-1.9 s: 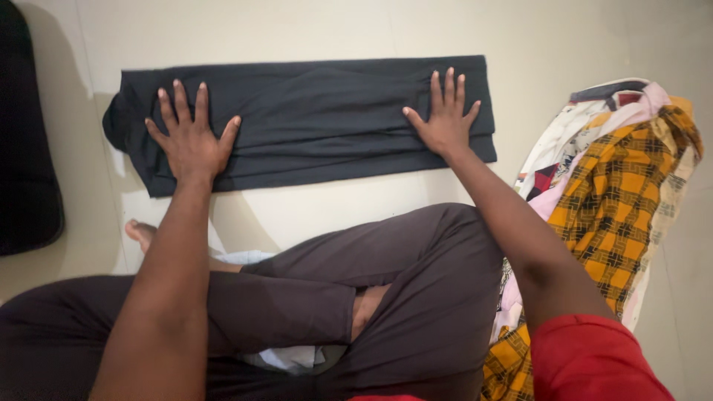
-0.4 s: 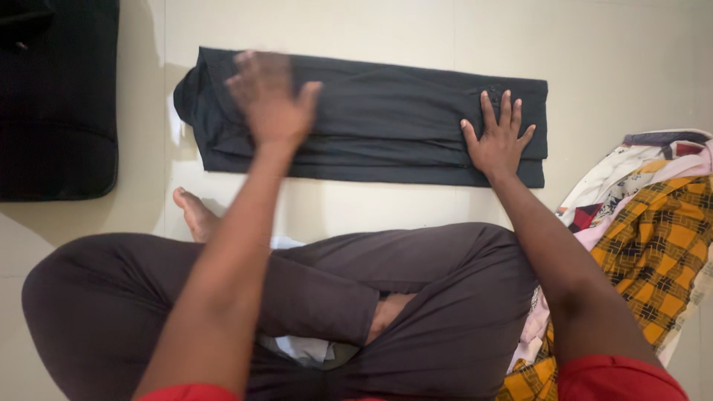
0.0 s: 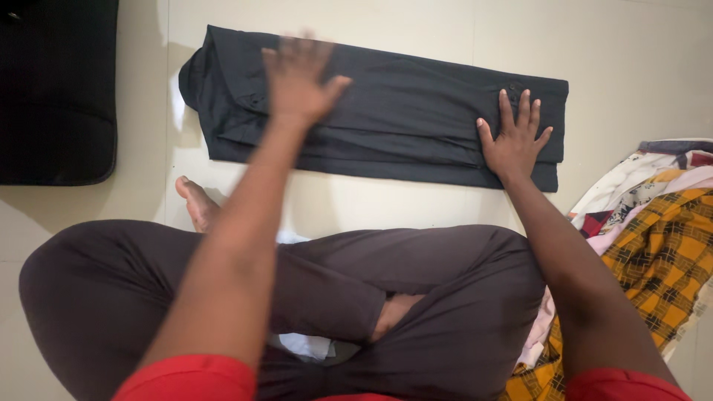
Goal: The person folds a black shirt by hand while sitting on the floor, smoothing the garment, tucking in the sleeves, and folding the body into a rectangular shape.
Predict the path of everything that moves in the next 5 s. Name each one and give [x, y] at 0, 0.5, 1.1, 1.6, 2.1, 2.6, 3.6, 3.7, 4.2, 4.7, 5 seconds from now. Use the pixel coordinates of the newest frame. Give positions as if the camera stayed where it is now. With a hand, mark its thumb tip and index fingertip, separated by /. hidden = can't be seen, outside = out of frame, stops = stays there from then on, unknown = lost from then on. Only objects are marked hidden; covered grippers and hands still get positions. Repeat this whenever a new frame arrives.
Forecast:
left hand: [346, 79]/[327, 35] [328, 73]/[292, 34] [279, 99]/[249, 57] [281, 101]/[253, 60] [285, 98]/[256, 58] [284, 92]/[250, 59] [364, 136]/[353, 92] [365, 136]/[355, 93] [386, 132]/[362, 86] [396, 148]/[384, 101] [397, 148]/[385, 100]
right hand: [479, 123]/[505, 92] [478, 119]/[502, 89] [477, 116]/[501, 85] [359, 147]/[364, 103] [496, 133]/[518, 101] [509, 136]/[536, 103] [535, 116]/[552, 125] [530, 119]/[560, 124] [532, 119]/[547, 126] [531, 120]/[537, 120] [531, 114]/[546, 115]

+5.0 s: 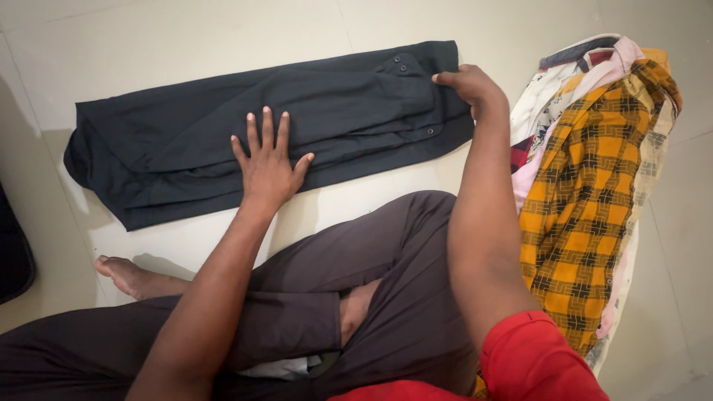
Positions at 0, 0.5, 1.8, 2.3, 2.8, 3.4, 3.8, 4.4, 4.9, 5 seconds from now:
black collared shirt: [273, 129] [271, 128] [203, 149] [209, 143] [200, 144] [193, 146] [198, 162] [211, 161] [204, 166] [201, 164]
left hand: [311, 156]/[283, 113] [316, 158]/[286, 115] [239, 113]/[278, 104] [269, 100]/[280, 96] [241, 104]/[255, 103] [234, 107]/[248, 104] [244, 119]/[256, 113] [250, 122]/[262, 126] [230, 113]/[224, 126] [233, 117]/[224, 128]
right hand: [436, 78]/[455, 74] [450, 73]/[456, 59] [246, 159]/[221, 115] [363, 78]/[366, 72] [305, 88]/[322, 50] [325, 85]/[336, 59] [317, 109]/[320, 75] [295, 116]/[292, 90] [263, 137]/[258, 129] [265, 136]/[261, 131]

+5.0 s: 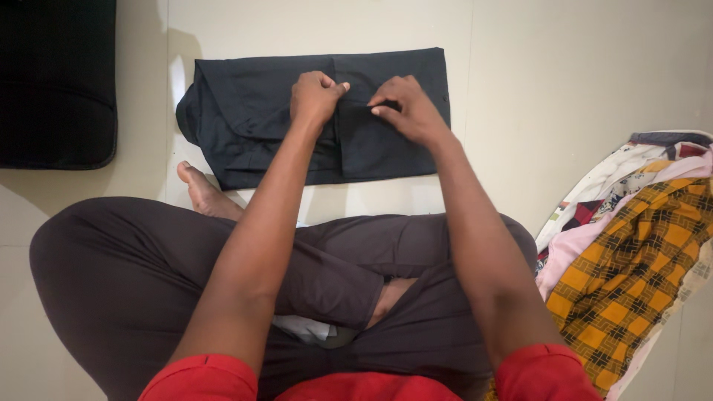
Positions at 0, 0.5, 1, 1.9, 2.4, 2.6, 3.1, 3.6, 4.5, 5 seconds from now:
black collared shirt: [321, 118] [325, 119] [318, 117] [318, 117] [373, 117] [390, 123] [348, 108] [348, 110] [352, 73] [370, 121]
left hand: [346, 87]/[333, 94] [340, 97]/[336, 98] [388, 109]/[373, 68] [355, 112]/[324, 76] [349, 99]/[344, 85] [341, 95]/[354, 96] [285, 82]/[336, 79] [318, 82]/[316, 92] [285, 54]/[343, 64] [305, 51]/[312, 68]
right hand: [375, 112]/[374, 106] [371, 101]/[369, 94] [407, 84]/[428, 55] [442, 93]/[447, 98] [478, 102]/[480, 95] [483, 93]/[497, 84] [413, 79]/[413, 76] [370, 106]/[380, 76] [381, 120]/[359, 109] [394, 144]/[410, 138]

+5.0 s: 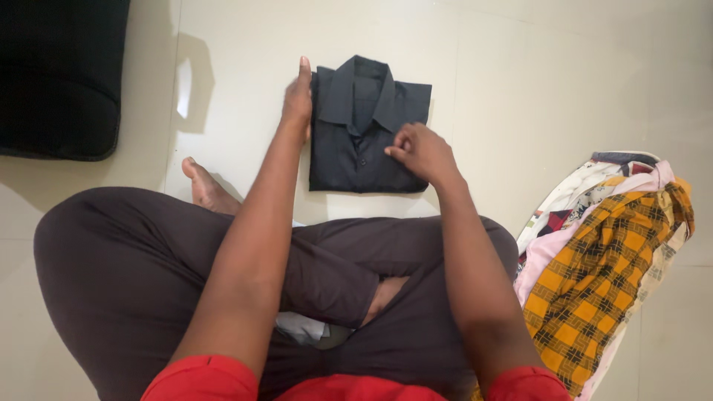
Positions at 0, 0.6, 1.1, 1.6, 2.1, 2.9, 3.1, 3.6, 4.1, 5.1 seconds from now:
black collared shirt: [368, 131] [371, 149] [376, 144] [374, 168] [374, 168] [370, 152] [370, 149] [372, 148] [372, 148] [361, 149]
left hand: [308, 61]/[312, 79] [325, 100]/[312, 92] [324, 85]/[309, 91] [316, 164]/[303, 150] [344, 166]/[359, 153] [327, 126]/[311, 109] [332, 117]/[316, 95] [359, 131]/[362, 126] [353, 136]/[365, 123] [328, 189]/[307, 169]
right hand: [389, 155]/[404, 150] [415, 138]/[426, 141] [424, 104]/[427, 114] [410, 172]/[430, 161] [389, 164]/[388, 157] [355, 193]/[356, 158] [352, 193]/[355, 160] [350, 190]/[357, 155] [346, 189]/[359, 152] [391, 190]/[401, 186]

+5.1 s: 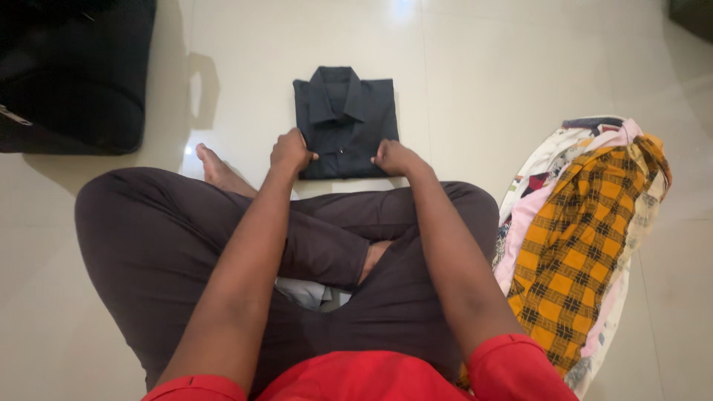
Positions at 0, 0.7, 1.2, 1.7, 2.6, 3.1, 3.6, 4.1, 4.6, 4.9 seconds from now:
left hand: [318, 157]/[299, 142] [302, 81]/[295, 82] [304, 87]/[287, 78] [331, 121]/[334, 105] [340, 126]/[310, 96] [347, 125]/[310, 89] [345, 115]/[309, 81] [343, 135]/[300, 102] [325, 188]/[323, 158] [318, 187]/[320, 155]
right hand: [374, 159]/[383, 156] [387, 86]/[397, 86] [390, 85]/[400, 83] [343, 124]/[343, 111] [373, 124]/[374, 112] [355, 115]/[380, 86] [354, 109]/[380, 80] [351, 153]/[371, 120] [334, 207]/[346, 211] [336, 212]/[349, 216]

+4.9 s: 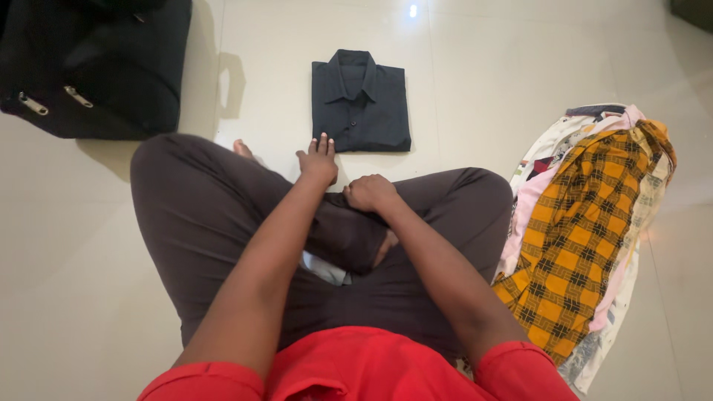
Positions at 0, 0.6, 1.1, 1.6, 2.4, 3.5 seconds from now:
black collared shirt: [359, 105] [359, 105] [359, 105] [359, 105] [355, 99] [364, 80]
left hand: [328, 169]/[330, 138] [358, 152]/[355, 120] [359, 158]/[354, 121] [324, 125]/[303, 113] [327, 122]/[307, 123] [371, 139]/[372, 119]
right hand: [346, 189]/[358, 194] [369, 132]/[381, 109] [364, 136]/[372, 114] [403, 113]/[405, 115] [365, 104]/[365, 96] [354, 112]/[370, 103]

